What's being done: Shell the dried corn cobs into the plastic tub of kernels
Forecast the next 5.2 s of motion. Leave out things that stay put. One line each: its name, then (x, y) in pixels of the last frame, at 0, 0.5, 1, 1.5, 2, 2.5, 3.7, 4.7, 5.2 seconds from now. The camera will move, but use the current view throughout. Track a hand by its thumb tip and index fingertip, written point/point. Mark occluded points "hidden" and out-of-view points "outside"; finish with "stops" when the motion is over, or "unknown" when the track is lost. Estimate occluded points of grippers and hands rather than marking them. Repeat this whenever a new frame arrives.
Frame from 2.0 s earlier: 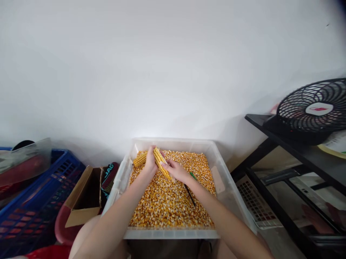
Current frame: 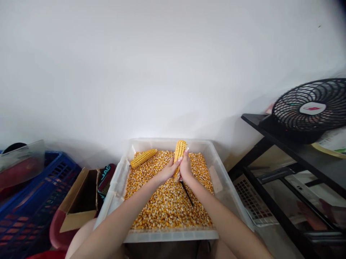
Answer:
partly shelled yellow corn cob: (179, 159) (177, 159) (182, 164) (179, 165) (177, 165) (171, 162) (174, 167) stops
left hand: (182, 160)/(183, 159) (181, 162)/(181, 162) (184, 178)/(185, 171) (180, 174)/(180, 173) (179, 176)/(179, 174) (169, 168)/(176, 169) (181, 167)/(180, 169) (179, 166)/(177, 169) (181, 167)/(179, 166)
right hand: (187, 150)/(177, 154) (188, 147)/(179, 153) (194, 146)/(186, 152) (193, 146)/(189, 154) (191, 147)/(185, 151) (183, 148)/(179, 144) unknown

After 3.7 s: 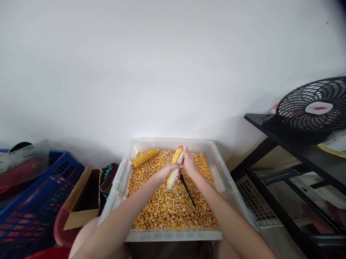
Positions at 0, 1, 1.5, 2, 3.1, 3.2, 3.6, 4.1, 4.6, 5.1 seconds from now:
left hand: (183, 167)/(181, 168) (180, 166)/(178, 169) (182, 166)/(181, 166) (183, 168)/(181, 168) (183, 166)/(181, 162) (182, 166)/(181, 162) (182, 166)/(179, 165) (180, 167)/(178, 165) (180, 167)/(180, 158) (180, 167)/(180, 165)

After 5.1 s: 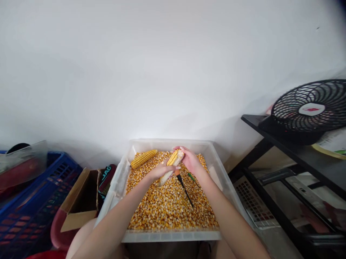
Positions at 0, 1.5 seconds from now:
left hand: (178, 168)/(178, 165) (179, 159)/(180, 157)

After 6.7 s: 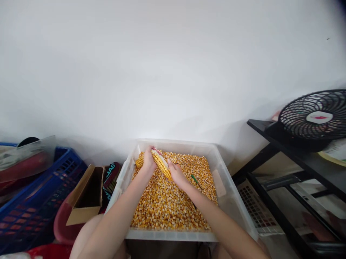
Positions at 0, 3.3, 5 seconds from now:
left hand: (154, 147)/(154, 150) (146, 144)/(147, 146) (148, 145)/(149, 147)
right hand: (169, 160)/(163, 168) (163, 168)/(160, 170) (161, 179)/(165, 181)

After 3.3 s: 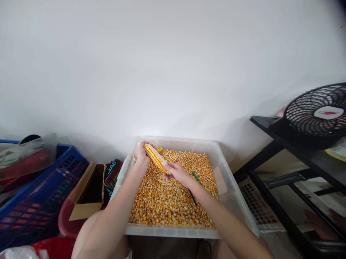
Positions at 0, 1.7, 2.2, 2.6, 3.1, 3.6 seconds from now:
left hand: (147, 142)/(147, 144) (148, 143)/(150, 145) (146, 139)/(149, 142) (146, 135)/(150, 140) (155, 137)/(156, 141) (148, 137)/(152, 142)
right hand: (163, 165)/(161, 168) (161, 176)/(165, 178) (163, 175)/(164, 172) (168, 172)/(165, 172) (166, 174)/(161, 174) (166, 174)/(160, 171)

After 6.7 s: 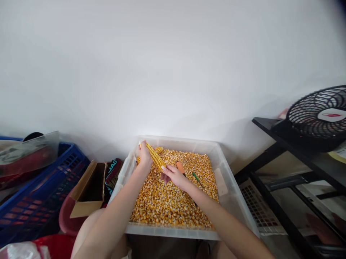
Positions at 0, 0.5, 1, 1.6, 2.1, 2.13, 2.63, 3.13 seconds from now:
partly shelled yellow corn cob: (156, 158) (158, 158) (162, 152) (172, 157) (180, 163) (180, 163) (183, 163) (188, 163)
left hand: (145, 141)/(146, 144) (149, 140)/(149, 143) (158, 139)/(159, 140) (174, 146)/(174, 149) unknown
right hand: (162, 168)/(163, 173) (159, 174)/(165, 177) (169, 162)/(167, 168) (179, 151)/(176, 157) (184, 152)/(184, 149) (184, 152)/(184, 148) (186, 149)/(187, 148) (189, 148)/(195, 147)

